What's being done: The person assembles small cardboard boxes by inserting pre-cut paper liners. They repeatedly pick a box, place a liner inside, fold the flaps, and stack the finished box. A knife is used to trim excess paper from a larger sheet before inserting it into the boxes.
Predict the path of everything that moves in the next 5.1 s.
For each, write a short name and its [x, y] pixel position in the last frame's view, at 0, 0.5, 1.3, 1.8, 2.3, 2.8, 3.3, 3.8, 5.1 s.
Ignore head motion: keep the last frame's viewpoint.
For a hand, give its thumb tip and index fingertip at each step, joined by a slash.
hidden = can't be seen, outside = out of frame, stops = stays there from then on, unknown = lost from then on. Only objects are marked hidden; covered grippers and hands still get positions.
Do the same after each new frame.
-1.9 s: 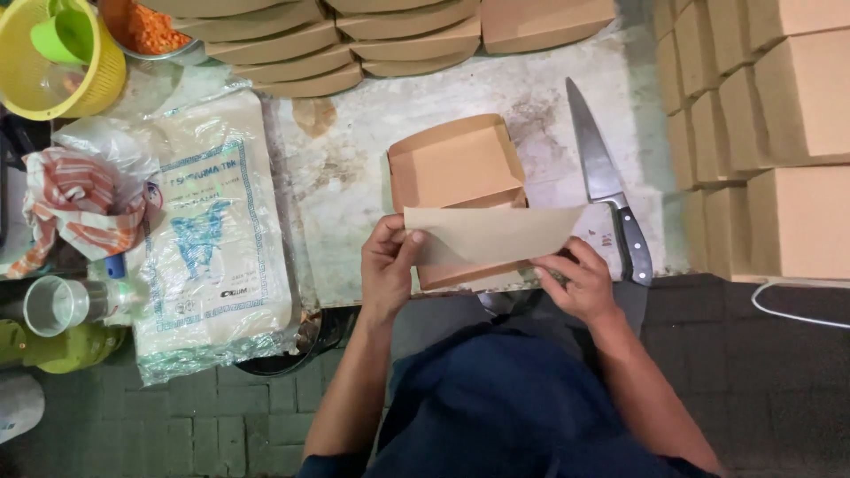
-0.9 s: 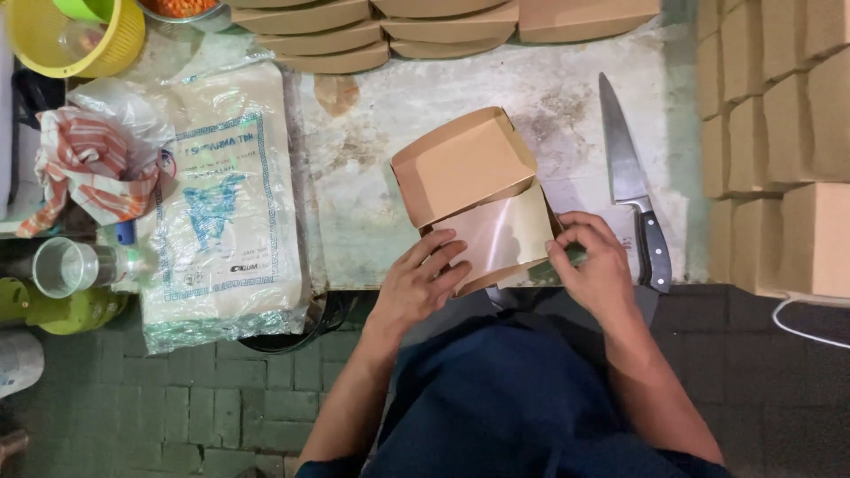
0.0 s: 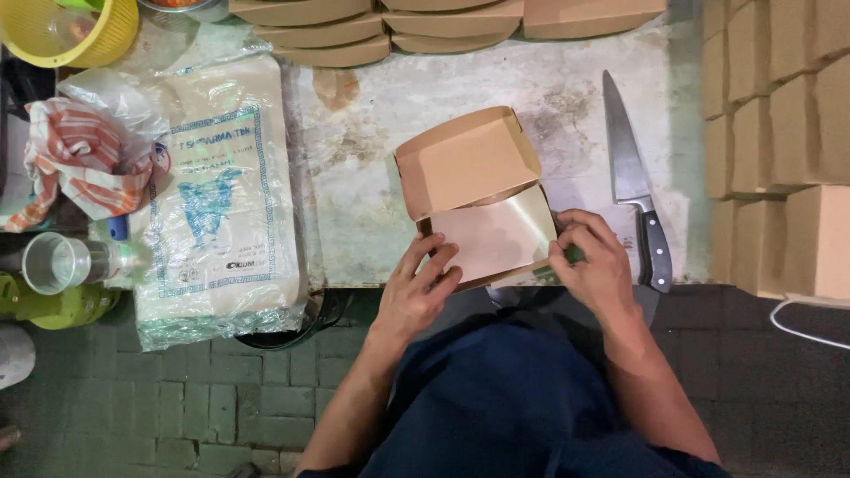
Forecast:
brown cardboard clamshell box: [478, 198] [479, 197] [476, 199] [472, 201] [477, 198] [520, 229] [529, 225] [529, 222] outside
small paper liner: [493, 236] [493, 238] [493, 242] [491, 244] [489, 242] [524, 263] hidden hidden hidden
left hand: [447, 267]/[459, 270] [457, 277]/[460, 275] [470, 279]/[466, 250] [460, 283]/[447, 249] [389, 201]/[383, 193] [456, 273]/[472, 216] [501, 299]/[493, 238] [507, 301]/[498, 242] outside
right hand: [555, 240]/[563, 248] [555, 243]/[563, 251] [536, 249]/[536, 230] [548, 246]/[533, 205] [535, 252]/[572, 192] [572, 241]/[617, 214] [505, 298]/[517, 254] [504, 283]/[515, 258] [567, 252]/[578, 226]

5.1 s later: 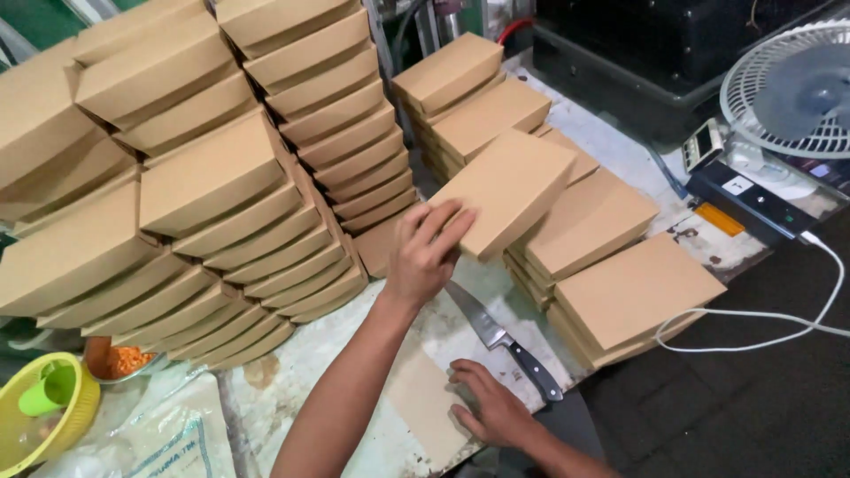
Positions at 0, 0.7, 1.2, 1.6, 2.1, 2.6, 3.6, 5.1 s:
brown cardboard clamshell box: [505, 190] [536, 163] stops
brown cardboard clamshell box: [380, 247] [380, 247] [403, 230] [457, 283] [437, 390] [388, 422] [314, 430] [366, 395]
small paper liner: [428, 401] [428, 401] [428, 401] [428, 401] hidden hidden [475, 348] [406, 428]
left hand: [443, 225]/[470, 214] [425, 223]/[429, 183] [396, 254]/[395, 235] [435, 324]/[432, 293] [347, 429]/[338, 400] [312, 436]/[323, 433] [397, 448]/[405, 433] [352, 428]/[337, 416]
right hand: [454, 406]/[451, 382] [459, 402]/[455, 395] [451, 399]/[446, 395] [469, 387]/[491, 326] [493, 395]/[484, 365] [484, 387]/[464, 371] [501, 366]/[502, 345] [433, 422]/[442, 406]

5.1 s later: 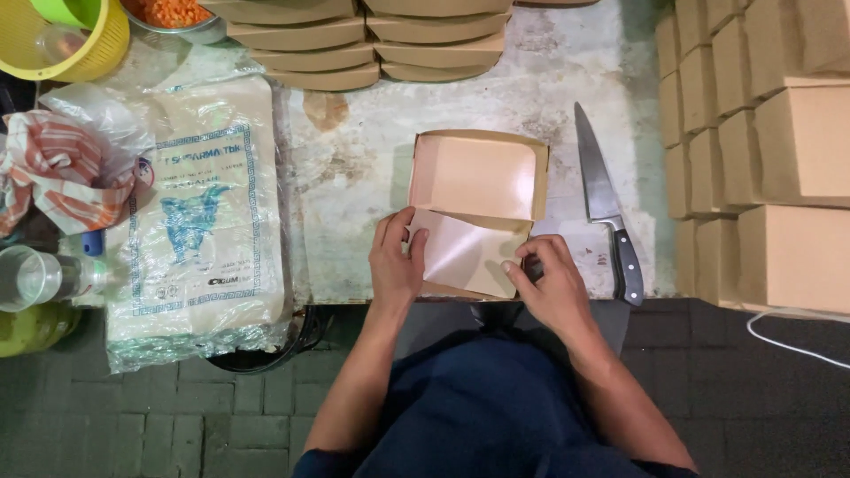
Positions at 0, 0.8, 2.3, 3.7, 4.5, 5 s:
left hand: [420, 230]/[411, 211] [408, 232]/[404, 224] [416, 239]/[403, 214] [416, 270]/[419, 233] [425, 271]/[416, 232] [418, 215]/[383, 187]
right hand: [507, 267]/[523, 257] [525, 254]/[537, 264] [513, 244]/[531, 252] [504, 275]/[505, 253] [501, 274]/[514, 263] [515, 267]/[540, 211]

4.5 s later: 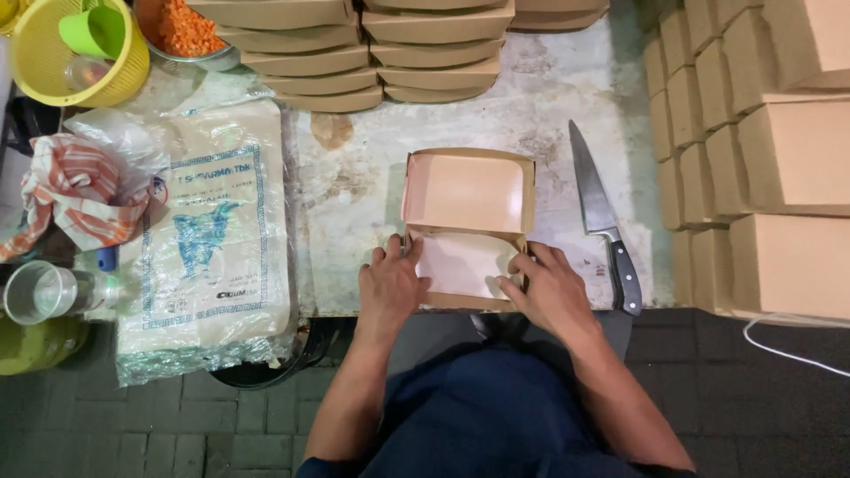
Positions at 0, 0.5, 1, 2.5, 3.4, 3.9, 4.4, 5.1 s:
brown cardboard clamshell box: [467, 230] [470, 220] [467, 224] [489, 237] [532, 222] [830, 143] [813, 128] [813, 128]
small paper liner: [465, 264] [466, 259] [488, 262] hidden hidden hidden hidden hidden
left hand: [428, 282]/[418, 244] [421, 226]/[387, 200] [409, 226]/[401, 204] [478, 311]/[479, 264] [523, 286]/[520, 232] [751, 177]/outside [719, 162]/outside [297, 298]/[256, 281]
right hand: [502, 284]/[515, 273] [515, 277]/[538, 223] [537, 288]/[556, 232] [483, 294]/[490, 274] outside/[754, 447] outside outside/[740, 468] [467, 198]/[468, 192]

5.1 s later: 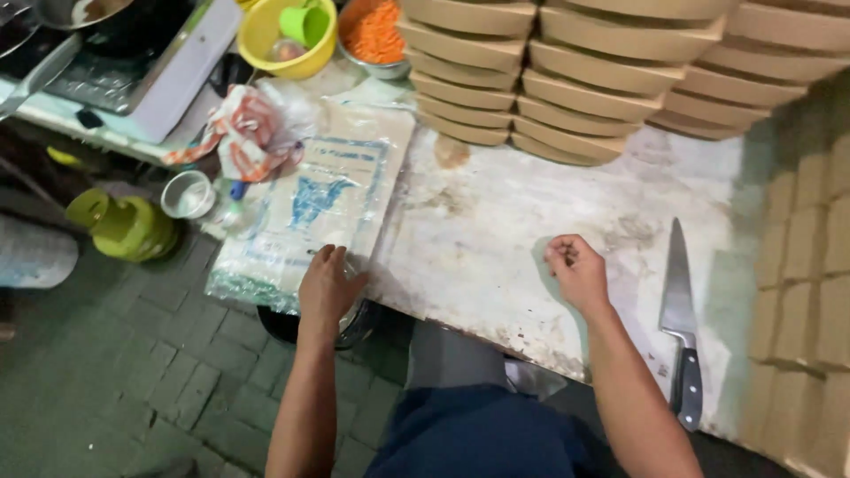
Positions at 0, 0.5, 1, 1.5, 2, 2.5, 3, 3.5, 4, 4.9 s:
large brown paper sheet: hidden hidden [306, 209] [288, 248] [182, 373] [504, 311] [548, 280] [554, 279] [556, 284] [544, 274]
left hand: [369, 279]/[343, 251] [285, 315]/[284, 303] [296, 302]/[296, 284] [235, 340]/[236, 342] [86, 418]/[92, 415] [638, 215]/[643, 214] [486, 262]/[475, 227] [426, 326]/[461, 306] [469, 337]/[482, 310] [453, 285]/[446, 302]
right hand: [550, 251]/[553, 246] [551, 259]/[552, 254] [549, 261]/[549, 256] [546, 266]/[546, 262] [548, 268]/[549, 265] [556, 362]/[563, 313] [623, 309]/[643, 287] [588, 402]/[601, 345] [624, 365]/[623, 359] [615, 324]/[642, 310]

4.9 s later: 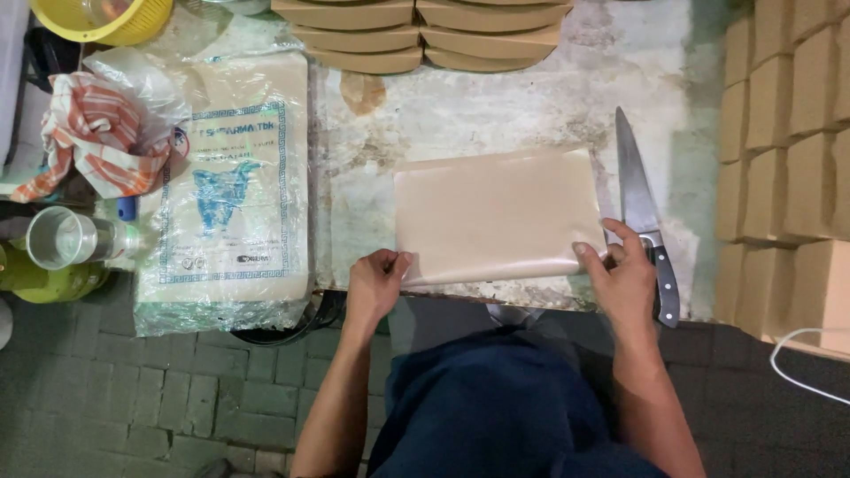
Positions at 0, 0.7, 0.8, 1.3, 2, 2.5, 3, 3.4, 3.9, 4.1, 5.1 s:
left hand: [405, 254]/[403, 272] [406, 250]/[403, 263] [406, 251]/[402, 263] [405, 252]/[403, 262] [476, 265]/[448, 228] [479, 273]/[443, 225] [480, 269]/[441, 225] [477, 268]/[439, 222] [481, 277]/[456, 226] [467, 285]/[440, 230] [418, 293]/[372, 237]
right hand: [582, 249]/[607, 225] [582, 249]/[595, 231] [580, 249]/[592, 232] [579, 247]/[587, 232] [577, 249]/[583, 234] [496, 276]/[514, 237] [483, 283]/[492, 244] [481, 281]/[491, 244] [483, 281]/[492, 244] [502, 280]/[518, 232] [609, 289]/[637, 245]

